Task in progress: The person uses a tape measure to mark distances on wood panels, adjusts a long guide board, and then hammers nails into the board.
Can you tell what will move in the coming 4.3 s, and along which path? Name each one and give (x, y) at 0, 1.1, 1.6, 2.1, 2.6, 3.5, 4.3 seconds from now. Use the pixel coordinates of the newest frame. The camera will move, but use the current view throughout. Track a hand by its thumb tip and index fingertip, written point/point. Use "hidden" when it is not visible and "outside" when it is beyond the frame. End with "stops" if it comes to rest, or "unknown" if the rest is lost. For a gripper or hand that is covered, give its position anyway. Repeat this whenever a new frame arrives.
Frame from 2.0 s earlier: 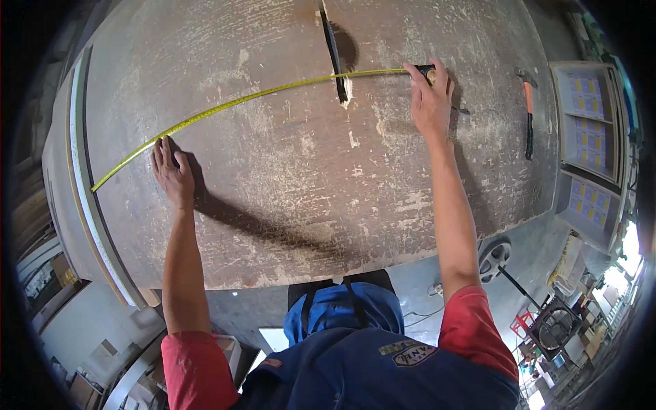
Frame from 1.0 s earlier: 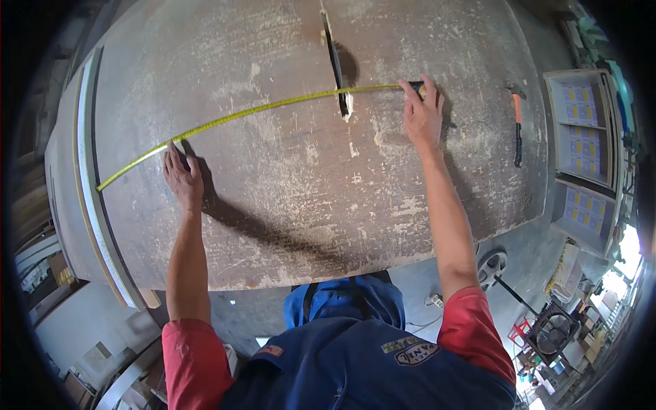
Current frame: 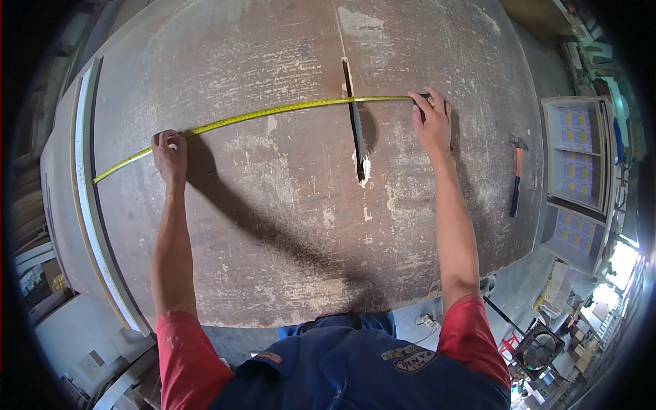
black tape measure with yellow blade: (423, 100) (446, 135) (332, 351) (270, 361) (296, 376) (260, 367) (100, 314)
claw hammer with orange and black handle: (518, 173) (518, 173) (518, 173) (518, 173) (518, 140) (214, 294) (118, 316)
left hand: (179, 135)/(176, 132) (159, 159)/(156, 156) (298, 344)/(290, 343) (254, 339)/(261, 333) (290, 360)/(290, 361) (257, 354)/(263, 355) (105, 302)/(102, 304)
right hand: (418, 106)/(413, 90) (425, 135)/(423, 115) (327, 330)/(313, 315) (298, 334)/(293, 315) (506, 161)/(513, 159) (208, 292)/(213, 297) (130, 319)/(131, 313)

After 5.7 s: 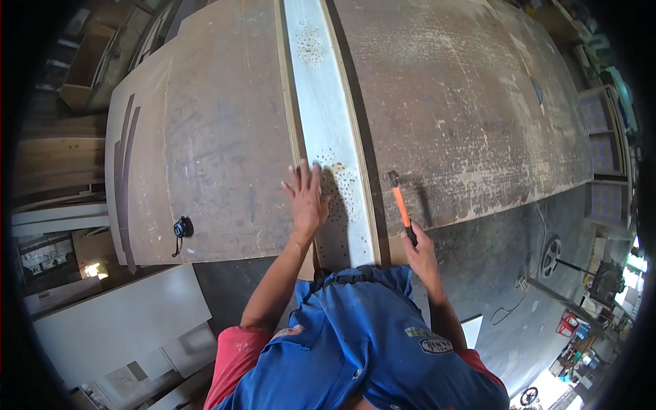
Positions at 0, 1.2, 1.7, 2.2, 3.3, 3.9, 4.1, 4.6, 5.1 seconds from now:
claw hammer with orange and black handle: (403, 211) (282, 4) (288, 20) (278, 42) (328, 221) (314, 217) (318, 210) (296, 262) (188, 289)
left hand: (324, 189)/(312, 163) (320, 113)/(318, 95) (322, 113)/(321, 95) (324, 113)/(322, 96) (320, 145)/(326, 126) (320, 148)/(328, 128) (322, 145)/(328, 125) (316, 147)/(322, 129) (254, 320)/(252, 318)
right hand: (404, 232)/(406, 218) (309, 24)/(308, 5) (312, 30)/(306, 11) (340, 85)/(346, 66) (356, 234)/(366, 215) (354, 229)/(363, 209) (355, 230)/(364, 210) (338, 261)/(348, 240) (266, 229)/(261, 214)

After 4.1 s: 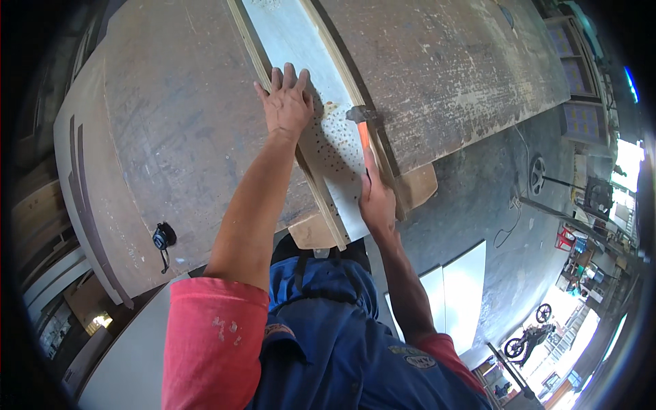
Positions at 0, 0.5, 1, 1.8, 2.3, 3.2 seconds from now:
claw hammer with orange and black handle: (366, 146) (349, 193) (243, 199) (144, 190) hidden hidden
left hand: (302, 90)/(305, 67) (296, 94)/(299, 73) (271, 309)/(268, 307) (334, 277)/(335, 273) (345, 268)/(347, 264) (401, 210)/(397, 207)
right hand: (366, 176)/(372, 151) (356, 216)/(361, 190) (261, 203)/(250, 188) (142, 196)/(129, 182) (242, 308)/(240, 309) (364, 313)/(361, 311)

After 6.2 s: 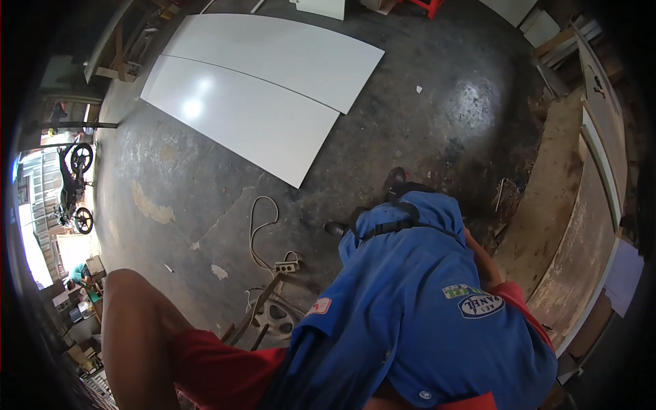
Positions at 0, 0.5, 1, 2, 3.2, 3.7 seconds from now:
large white panel: (272, 53) (272, 53) (272, 53) (272, 53) (323, 77) (276, 26)
right hand: (450, 220)/(449, 220) (433, 133)/(433, 133) (420, 116)/(423, 116) (391, 101)/(395, 101) (378, 85)/(372, 87) (361, 35)/(354, 45)

